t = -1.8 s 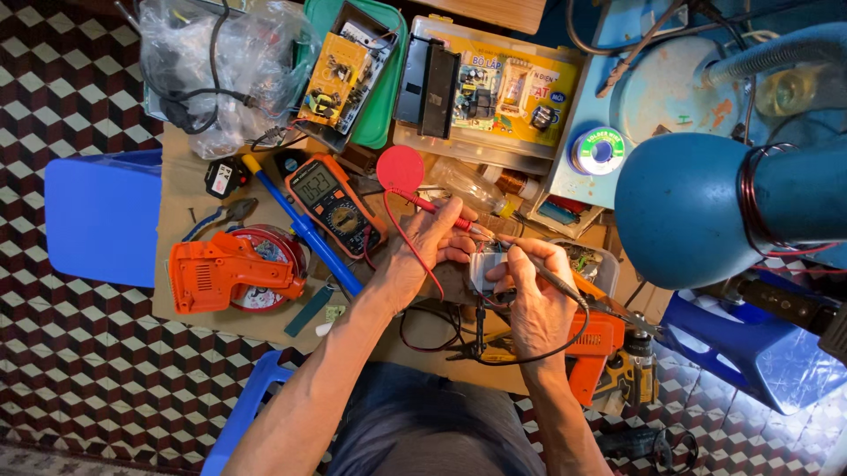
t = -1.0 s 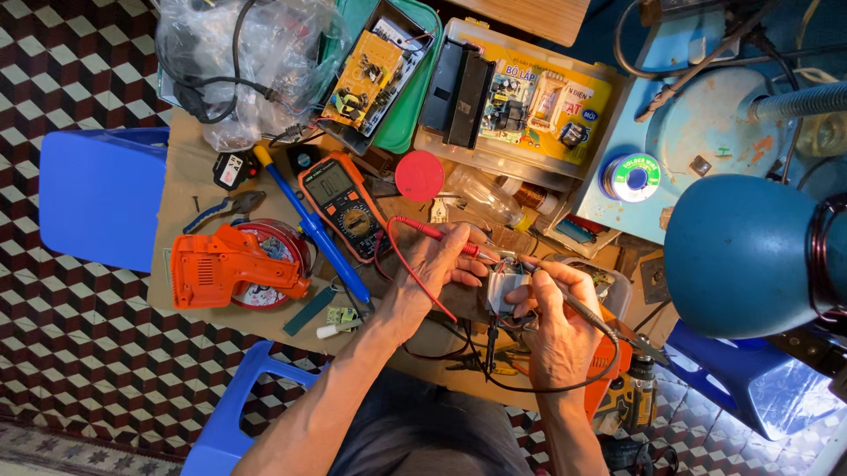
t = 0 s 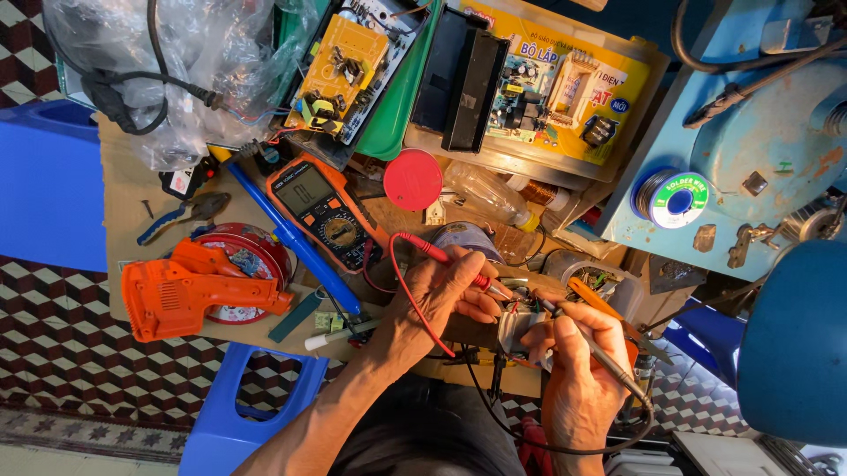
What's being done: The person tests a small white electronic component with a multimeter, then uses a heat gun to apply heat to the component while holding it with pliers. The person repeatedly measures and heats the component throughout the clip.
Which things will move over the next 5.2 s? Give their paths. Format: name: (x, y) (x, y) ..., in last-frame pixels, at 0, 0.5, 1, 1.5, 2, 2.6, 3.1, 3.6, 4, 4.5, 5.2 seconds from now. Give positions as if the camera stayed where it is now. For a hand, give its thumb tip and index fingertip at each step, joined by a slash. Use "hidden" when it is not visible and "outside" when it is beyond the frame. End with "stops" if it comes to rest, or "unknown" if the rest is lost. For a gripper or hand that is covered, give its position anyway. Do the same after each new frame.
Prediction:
small white transformer with wires: (521, 329) (522, 332) (518, 327) (520, 326) (522, 324) (517, 333) (548, 341) (561, 336) (553, 306) (589, 348) (607, 360)
red multimeter probe: (451, 263) (457, 264) (462, 259) (468, 260) (448, 262) (436, 292) (399, 393) (398, 369) stops
black multimeter probe: (598, 353) (600, 359) (595, 352) (598, 355) (589, 347) (597, 374) (426, 409) (457, 410) (457, 410) hidden hidden
left hand: (469, 269)/(481, 274) (476, 292)/(498, 260) (487, 281)/(503, 255) (494, 267)/(499, 265) (487, 258)/(497, 269) (469, 284)/(483, 267) (393, 366)/(390, 354) (416, 363)/(405, 326) (446, 385)/(433, 359) (619, 443)/(606, 351) (672, 455)/(624, 374)
right hand: (569, 321)/(568, 307) (566, 321)/(566, 310) (562, 318)/(560, 305) (563, 317)/(560, 306) (558, 309)/(562, 302) (565, 334)/(563, 322) (434, 449)/(428, 423) (538, 404)/(622, 397) (534, 349)/(581, 338) (598, 413)/(590, 355) (641, 417)/(591, 341)

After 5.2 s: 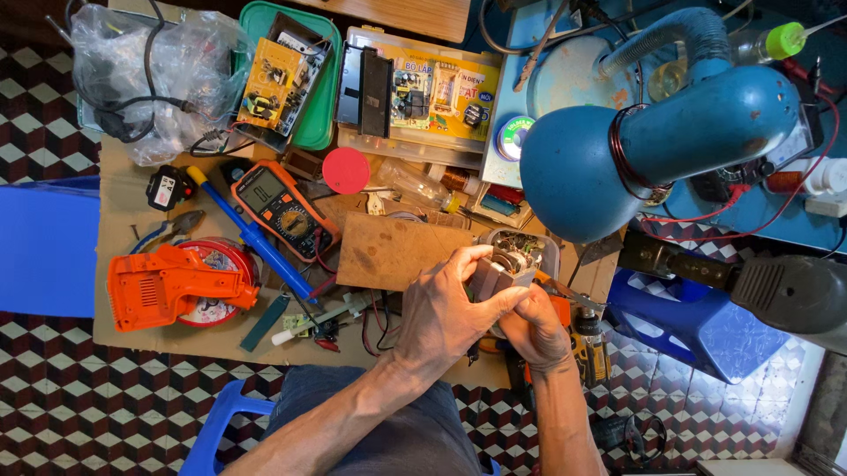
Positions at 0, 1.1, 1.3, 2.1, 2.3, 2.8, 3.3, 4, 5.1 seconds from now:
small white transformer with wires: (502, 275) (511, 291) (513, 291) (493, 280) (454, 267) (439, 254) (442, 257) (444, 259) (450, 254)
left hand: (523, 294)/(489, 253) (530, 321)/(499, 269) (533, 318)/(500, 265) (497, 307)/(470, 251) (456, 281)/(432, 234) (425, 266)/(410, 239) (424, 251)/(420, 229) (426, 237)/(441, 221) (435, 239)/(436, 228)
right hand: (522, 300)/(489, 266) (539, 306)/(502, 271) (541, 308)/(506, 270) (506, 300)/(483, 271) (454, 294)/(464, 256) (424, 267)/(452, 254) (416, 269)/(457, 258) (435, 274)/(451, 253) (440, 248)/(456, 251)

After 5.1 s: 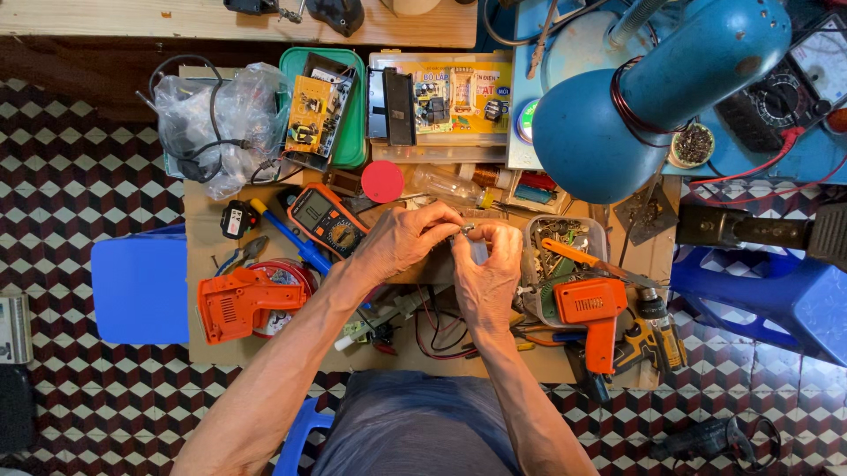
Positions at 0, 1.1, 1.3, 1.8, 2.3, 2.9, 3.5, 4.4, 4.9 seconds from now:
right hand: (460, 238)/(476, 239) (462, 233)/(477, 237) (462, 232)/(476, 235) (459, 239)/(472, 232) (458, 244)/(465, 222) (457, 242)/(464, 220) (456, 246)/(460, 217) (456, 246)/(461, 227) (461, 244)/(469, 230)

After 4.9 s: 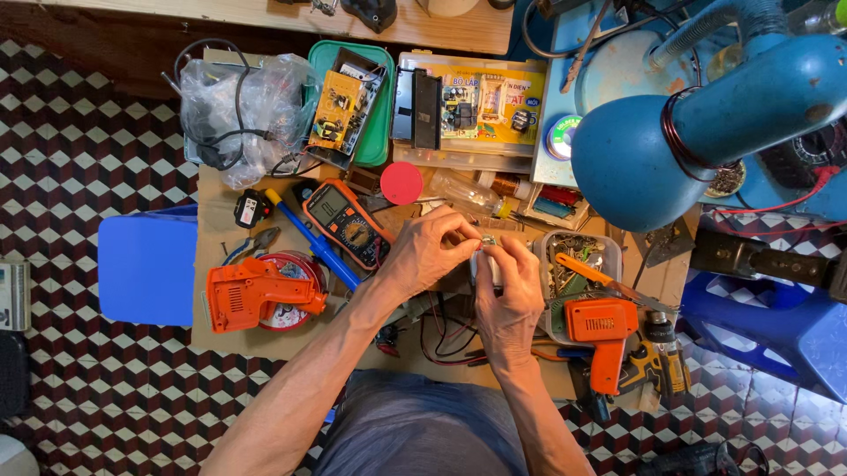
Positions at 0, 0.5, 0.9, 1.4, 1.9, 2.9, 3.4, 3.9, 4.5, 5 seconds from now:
left hand: (477, 244)/(472, 238) (476, 244)/(471, 237) (470, 243)/(472, 235) (469, 250)/(478, 236) (473, 239)/(480, 228) (479, 236)/(478, 225) (478, 233)/(466, 231) (475, 216)/(476, 209) (477, 235)/(487, 225) (471, 232)/(484, 226)

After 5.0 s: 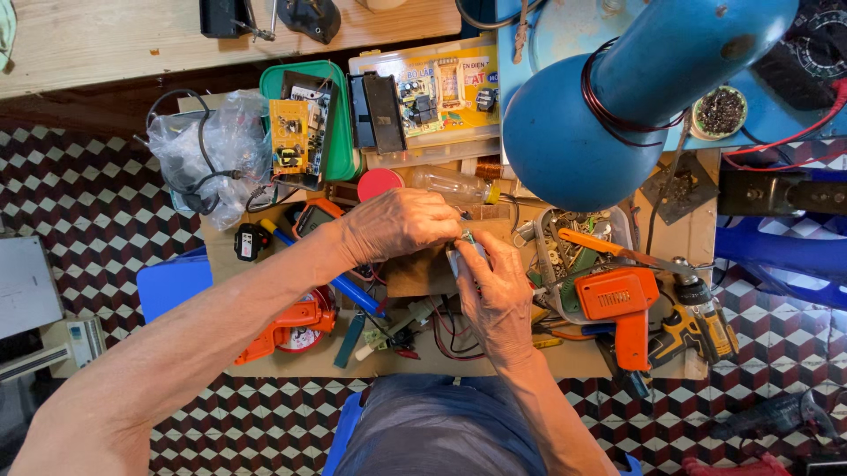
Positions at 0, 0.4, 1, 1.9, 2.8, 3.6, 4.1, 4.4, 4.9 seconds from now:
left hand: (440, 239)/(451, 231) (444, 239)/(448, 232) (453, 231)/(450, 232) (456, 229)/(453, 228) (451, 262)/(453, 237) (451, 257)/(456, 236) (453, 251)/(459, 232) (464, 271)/(444, 230) (421, 286)/(413, 267)
right hand: (458, 264)/(462, 240) (456, 262)/(461, 241) (459, 264)/(463, 241) (459, 263)/(461, 241) (459, 263)/(462, 243) (460, 261)/(461, 241) (461, 262)/(464, 241) (491, 266)/(504, 240) (545, 273)/(539, 254)

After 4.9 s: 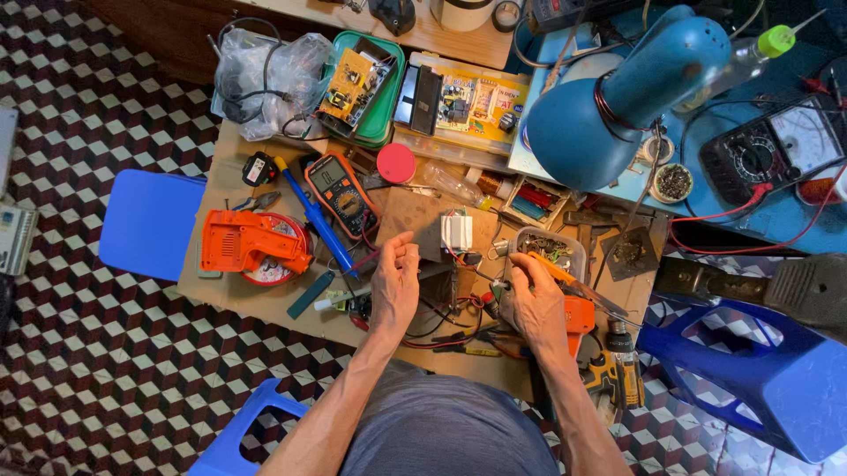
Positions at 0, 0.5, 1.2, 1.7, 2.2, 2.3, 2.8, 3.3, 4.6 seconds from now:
left hand: (413, 250)/(408, 236) (438, 243)/(430, 235) (440, 249)/(434, 236) (441, 250)/(434, 235) (456, 249)/(438, 231) (479, 253)/(441, 229) (460, 255)/(447, 214) (464, 241)/(455, 220) (462, 247)/(455, 217)
right hand: (516, 270)/(514, 257) (492, 298)/(489, 289) (484, 284)/(489, 283) (483, 283)/(488, 276) (488, 272)/(498, 261) (487, 271)/(497, 262) (475, 272)/(483, 268) (483, 251)/(487, 248) (473, 224)/(475, 229)

